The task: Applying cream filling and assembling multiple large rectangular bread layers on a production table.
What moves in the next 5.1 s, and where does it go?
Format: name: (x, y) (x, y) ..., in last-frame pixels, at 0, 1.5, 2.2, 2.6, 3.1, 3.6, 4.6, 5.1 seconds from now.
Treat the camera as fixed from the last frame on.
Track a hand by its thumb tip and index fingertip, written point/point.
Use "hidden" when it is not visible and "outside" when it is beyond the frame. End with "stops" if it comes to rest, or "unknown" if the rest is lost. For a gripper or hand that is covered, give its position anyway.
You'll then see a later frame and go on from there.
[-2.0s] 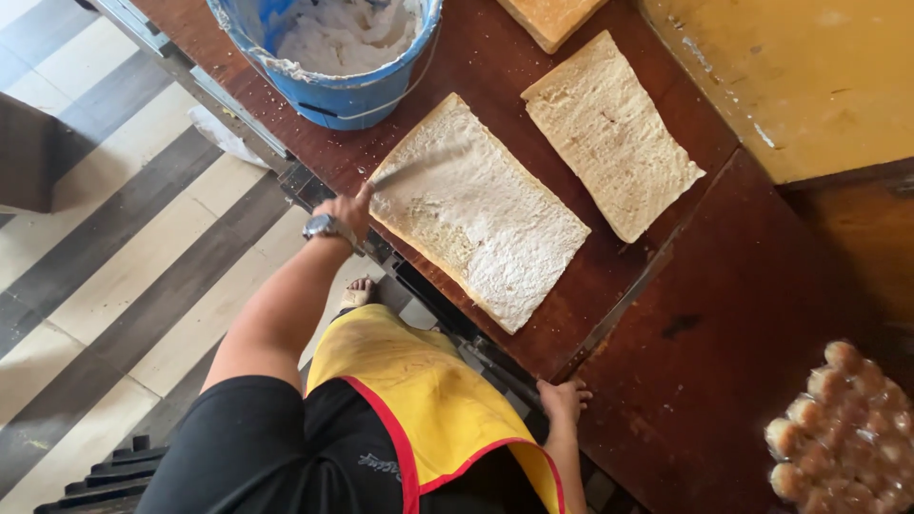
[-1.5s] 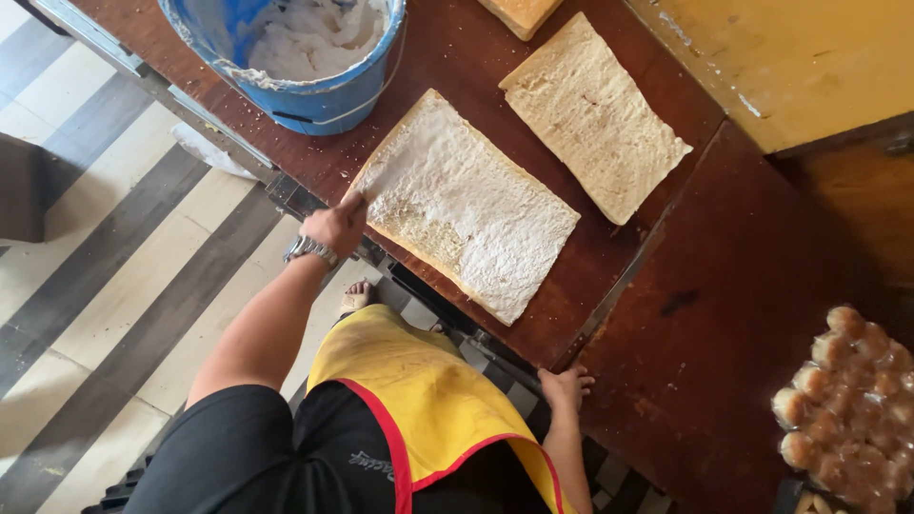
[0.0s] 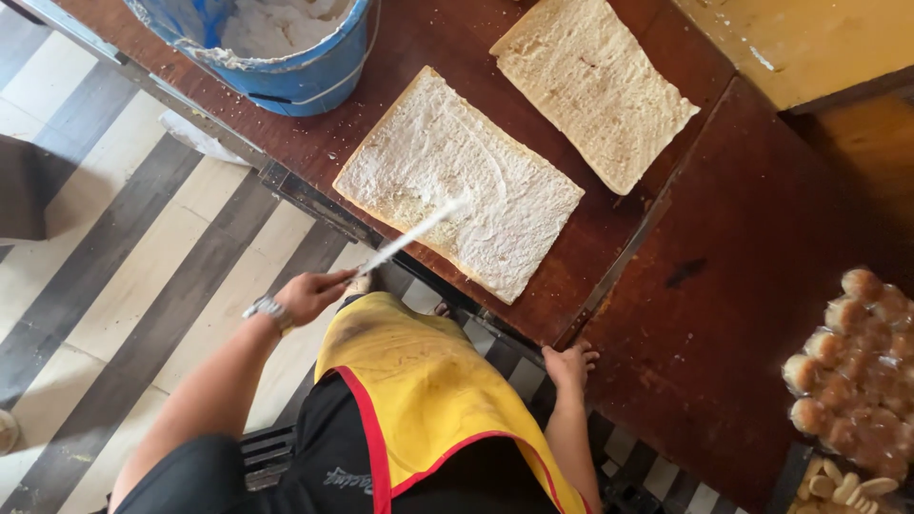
long metal spatula with black handle: (400, 243) (389, 258) (391, 268) (318, 232) (386, 277) (410, 272) (483, 252) (405, 220)
left hand: (348, 292)/(358, 276) (338, 312)/(353, 288) (338, 309)/(356, 288) (296, 300)/(286, 278) (334, 323)/(344, 306) (361, 304)/(374, 292) (437, 271)/(443, 263) (328, 233)/(346, 218)
right hand: (544, 346)/(592, 342) (546, 331)/(580, 334) (548, 330)/(556, 337) (549, 336)/(559, 344) (551, 340)/(562, 351) (547, 346)/(563, 353) (518, 345)/(566, 355) (512, 350)/(559, 361)

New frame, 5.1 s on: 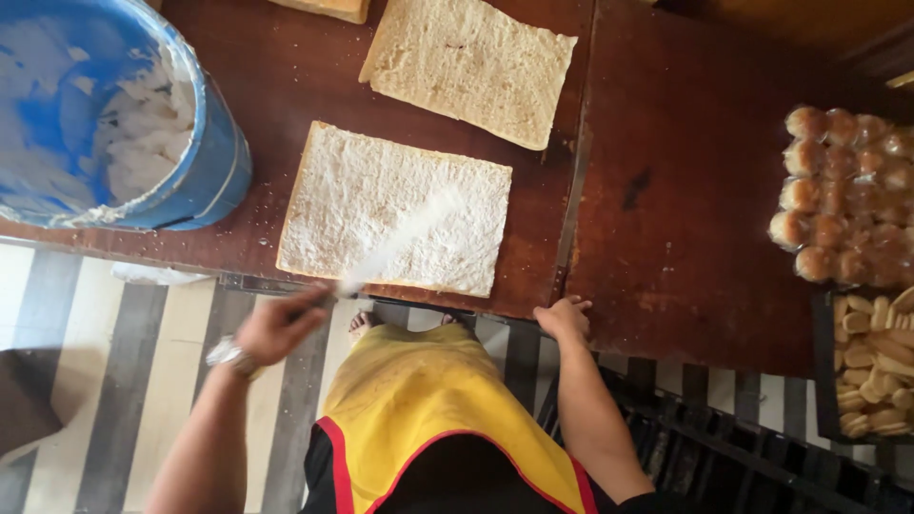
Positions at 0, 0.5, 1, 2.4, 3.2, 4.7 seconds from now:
long metal spatula with black handle: (374, 260) (252, 236) (111, 208) stops
bread layer with orange-brown top crust: (471, 66) (471, 66) (471, 66) (494, 3) (434, 121) (429, 187)
right hand: (537, 311)/(583, 295) (541, 302)/(559, 297) (537, 257)/(528, 247) (555, 54)/(556, 40) (530, 190)/(526, 185) (533, 275)/(533, 267)

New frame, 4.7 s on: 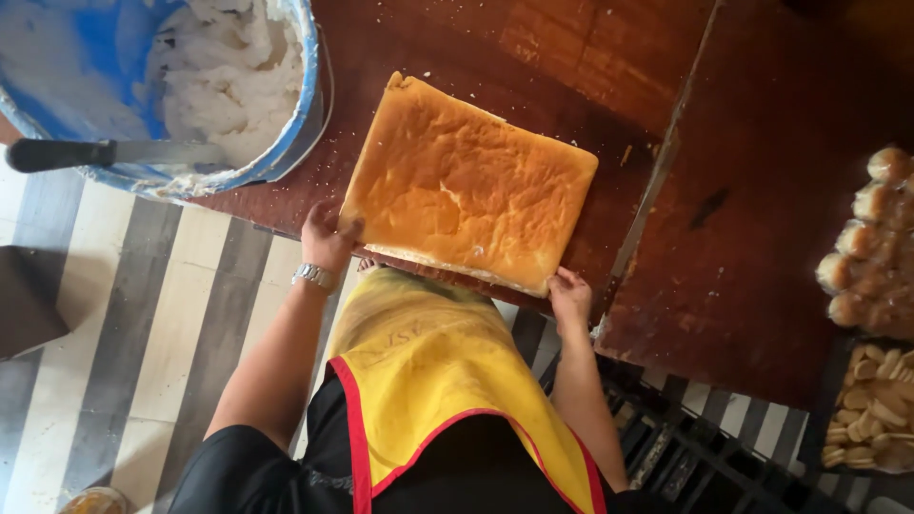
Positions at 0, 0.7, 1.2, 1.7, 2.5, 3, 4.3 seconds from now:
bread layer with pale golden base crust: (450, 267) hidden hidden (456, 190) (492, 171) (486, 159) (485, 172)
left hand: (359, 221)/(345, 203) (351, 216)/(334, 199) (365, 181)/(338, 148) (397, 124)/(386, 116) (354, 201)/(374, 183) (446, 239)/(469, 208) (437, 198)/(444, 182)
right hand: (550, 276)/(551, 267) (548, 253)/(558, 250) (551, 225)/(570, 220) (561, 177)/(564, 165) (558, 293)/(557, 274) (557, 249)/(567, 244) (588, 208)/(591, 210)

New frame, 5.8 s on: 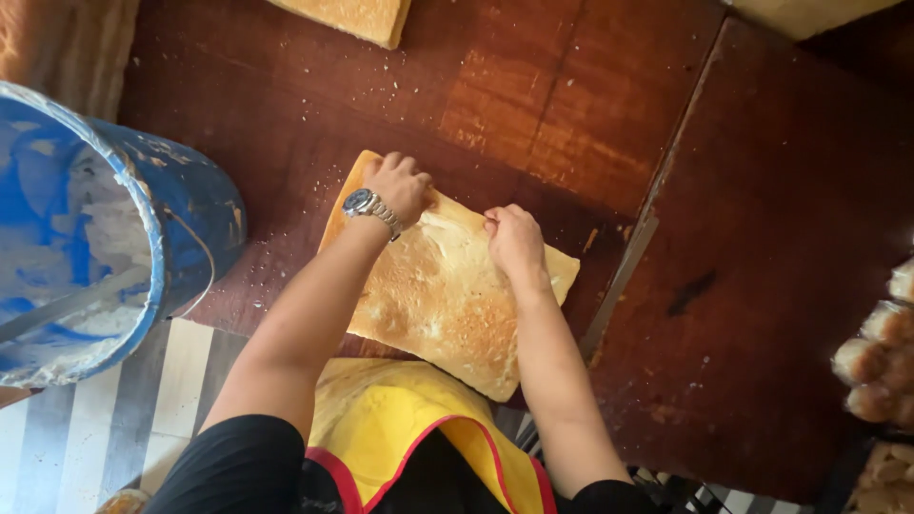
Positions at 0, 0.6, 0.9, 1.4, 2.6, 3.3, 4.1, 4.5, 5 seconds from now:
bread layer with pale golden base crust: (446, 278) (444, 272) (439, 270) (435, 267) (450, 254) (431, 240) (446, 254) (431, 262) (420, 259)
left hand: (431, 204)/(424, 188) (392, 189)/(354, 152) (358, 209)/(345, 178) (328, 253)/(323, 243) (336, 268)/(324, 259) (394, 325)/(419, 300) (347, 314)/(377, 301) (332, 312)/(338, 294) unknown
right hand: (490, 222)/(489, 215) (434, 264)/(453, 223) (427, 264)/(449, 222) (412, 339)/(409, 328) (507, 352)/(519, 348) (490, 327)/(486, 332) (523, 344)/(532, 347) (519, 338)/(521, 333) (505, 342)/(536, 334)

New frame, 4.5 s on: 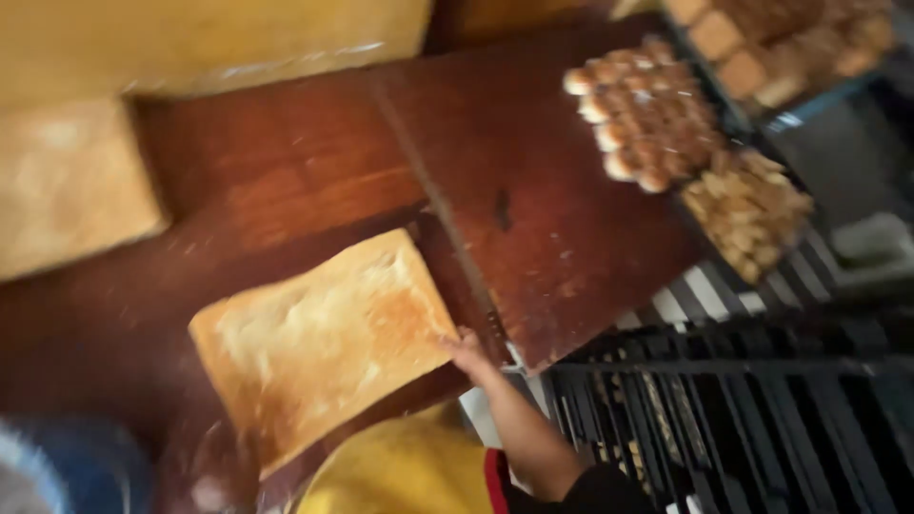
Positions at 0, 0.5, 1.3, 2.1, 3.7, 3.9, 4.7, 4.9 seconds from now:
bread layer with pale golden base crust: (326, 346) (323, 358) (316, 354) (308, 346) (294, 347) (296, 338) (314, 372) (313, 375)
right hand: (440, 336)/(441, 333) (438, 351)/(455, 326) (327, 299)/(324, 289) (326, 288)/(328, 281) (401, 300)/(398, 285) (405, 299)/(402, 285) (387, 258)/(381, 257) (391, 258)/(391, 250)

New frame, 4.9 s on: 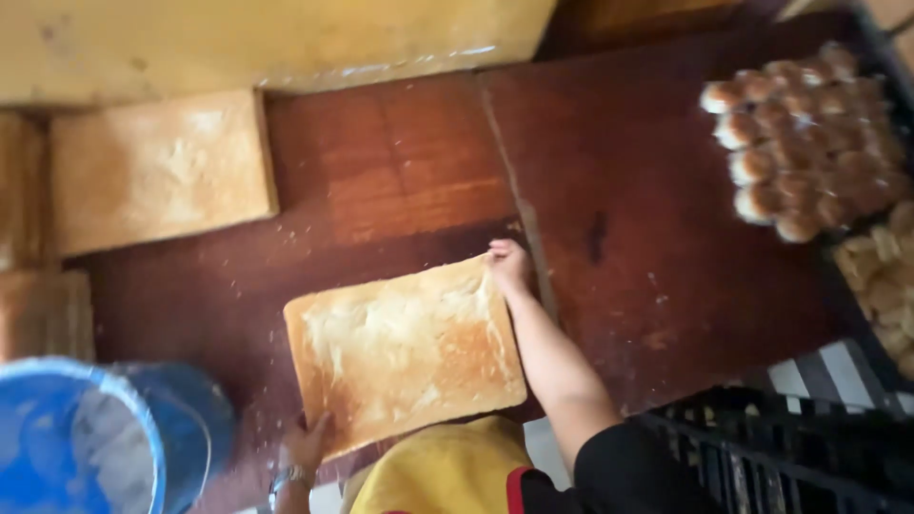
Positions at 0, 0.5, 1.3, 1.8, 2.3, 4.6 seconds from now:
bread layer with pale golden base crust: (404, 353) (393, 331) (392, 187) (372, 129) stops
pale rectangular bread slab: (161, 171) (161, 171) (161, 171) (161, 171) (153, 171) (388, 307)
left hand: (329, 413)/(312, 414) (328, 417)/(331, 417) (332, 265)/(335, 266) (322, 253)/(294, 239) (294, 431)/(266, 425) unknown
right hand: (488, 253)/(489, 245) (491, 315)/(509, 312) (488, 218)/(486, 221) (391, 240)/(390, 232) (240, 191)/(282, 175) (483, 337)/(502, 315)

